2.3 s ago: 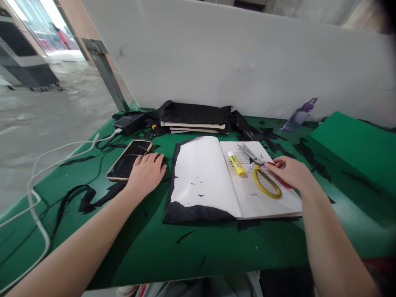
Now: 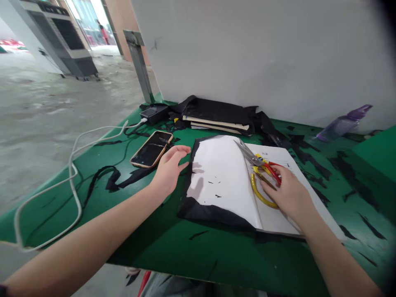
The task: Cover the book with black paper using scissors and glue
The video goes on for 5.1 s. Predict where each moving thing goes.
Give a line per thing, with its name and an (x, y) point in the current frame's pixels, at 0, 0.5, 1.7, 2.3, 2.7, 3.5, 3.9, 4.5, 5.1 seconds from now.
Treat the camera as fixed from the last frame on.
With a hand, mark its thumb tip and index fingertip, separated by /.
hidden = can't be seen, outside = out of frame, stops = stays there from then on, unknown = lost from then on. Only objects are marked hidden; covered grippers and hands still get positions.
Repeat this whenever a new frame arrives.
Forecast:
scissors with red and yellow handles: (260, 169) (260, 169) (259, 164) (215, 159) (212, 159) (209, 162) (208, 163) (209, 163) (213, 159)
right hand: (261, 181)/(271, 167) (262, 181)/(271, 167) (257, 174)/(268, 161) (213, 164)/(225, 166) (210, 166)/(222, 167) (206, 167)/(219, 171) (206, 167)/(218, 172) (207, 168)/(219, 173) (211, 164)/(222, 169)

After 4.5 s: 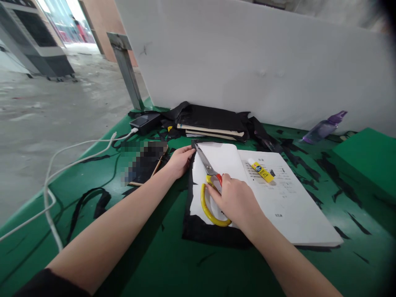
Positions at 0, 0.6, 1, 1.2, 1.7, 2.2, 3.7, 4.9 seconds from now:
scissors with red and yellow handles: (211, 177) (215, 173) (227, 159) (227, 160) (224, 163) (214, 179) (210, 180) (212, 182)
right hand: (210, 183)/(222, 187) (215, 180)/(224, 183) (231, 169)/(233, 161) (236, 166)/(233, 162) (223, 175)/(228, 168) (212, 190)/(225, 187) (208, 191)/(219, 198) (210, 192)/(218, 197)

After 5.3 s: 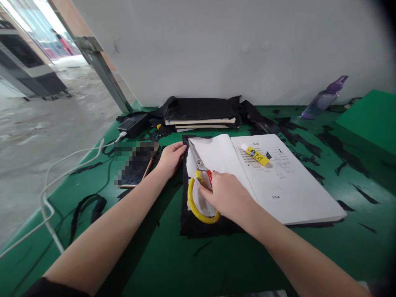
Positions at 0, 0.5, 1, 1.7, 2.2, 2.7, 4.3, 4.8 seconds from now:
scissors with red and yellow handles: (201, 173) (208, 154) (205, 155) (204, 166) (201, 172) (200, 172) (204, 169) (216, 153)
right hand: (200, 183)/(210, 187) (210, 161)/(212, 169) (209, 164)/(209, 160) (202, 178)/(212, 177) (197, 182)/(212, 184) (195, 181)/(209, 188) (202, 179)/(216, 183) (219, 156)/(217, 155)

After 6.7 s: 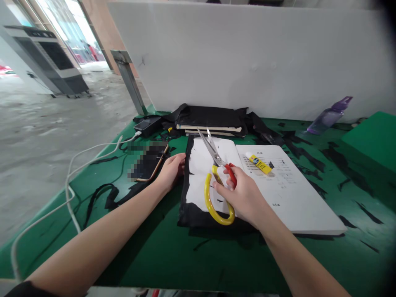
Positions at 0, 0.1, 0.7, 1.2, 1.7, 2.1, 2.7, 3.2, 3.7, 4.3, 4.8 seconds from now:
scissors with red and yellow handles: (218, 168) (215, 171) (208, 184) (201, 193) (200, 190) (201, 189) (202, 189) (203, 189) (210, 184) (226, 168) (274, 154)
left hand: (188, 155)/(188, 158) (188, 156)/(188, 158) (191, 158)/(189, 161) (193, 159)/(191, 164) (195, 160)/(192, 166) (197, 161)/(194, 166) (197, 162)/(194, 167) (197, 162)/(194, 167) (196, 162)/(191, 167) (191, 163)/(188, 165) (190, 165)/(189, 161)
right hand: (215, 183)/(223, 174) (213, 185)/(221, 176) (204, 196)/(219, 197) (197, 204)/(213, 208) (198, 202)/(212, 209) (199, 200)/(210, 208) (200, 200)/(209, 210) (200, 198)/(208, 210) (207, 192)/(217, 206) (227, 184)/(233, 181) (274, 168)/(281, 160)

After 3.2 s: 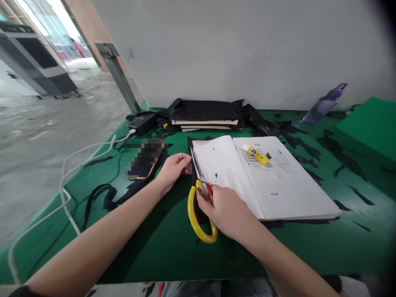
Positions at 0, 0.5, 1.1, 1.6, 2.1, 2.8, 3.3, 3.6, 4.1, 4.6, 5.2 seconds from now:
scissors with red and yellow handles: (201, 183) (208, 178) (222, 160) (269, 145) (278, 148) (278, 149) (282, 146) (299, 143) (319, 153) (315, 162) (339, 178)
left hand: (195, 157)/(191, 162) (193, 156)/(189, 162) (189, 159)/(185, 160) (188, 160)/(186, 156) (184, 152)/(184, 159) (185, 155)/(185, 161) (186, 154)/(182, 164) (186, 154)/(180, 166) (187, 156)/(181, 168) stops
right hand: (199, 192)/(208, 204) (206, 185)/(216, 199) (225, 176)/(231, 174) (271, 158)/(278, 149) (275, 158)/(282, 154) (274, 158)/(279, 153) (279, 156)/(285, 153) (296, 153)/(305, 155) (321, 161)/(330, 162) (317, 167)/(327, 169) (282, 155)/(280, 150)

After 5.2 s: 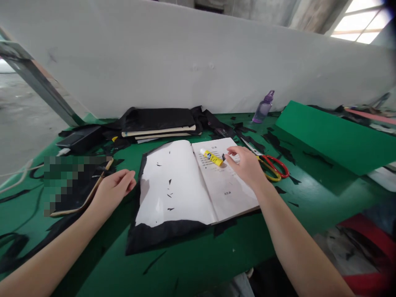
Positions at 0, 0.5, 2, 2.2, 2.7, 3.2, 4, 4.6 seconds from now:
yellow glue stick: (213, 158) (220, 156) (258, 148) (255, 149) (255, 148) (255, 149) (250, 144) (238, 149)
left hand: (136, 173)/(130, 188) (136, 173)/(130, 189) (136, 173)/(131, 188) (135, 173)/(131, 188) (136, 173)/(130, 189) (137, 173)/(130, 189) (177, 174)/(179, 172) (230, 159)/(230, 158)
right hand: (228, 156)/(228, 151) (228, 161)/(226, 157) (252, 155)/(257, 151) (251, 157)/(256, 154) (251, 157)/(256, 155) (253, 157)/(258, 152) (254, 148)/(250, 141) (248, 147)/(243, 142)

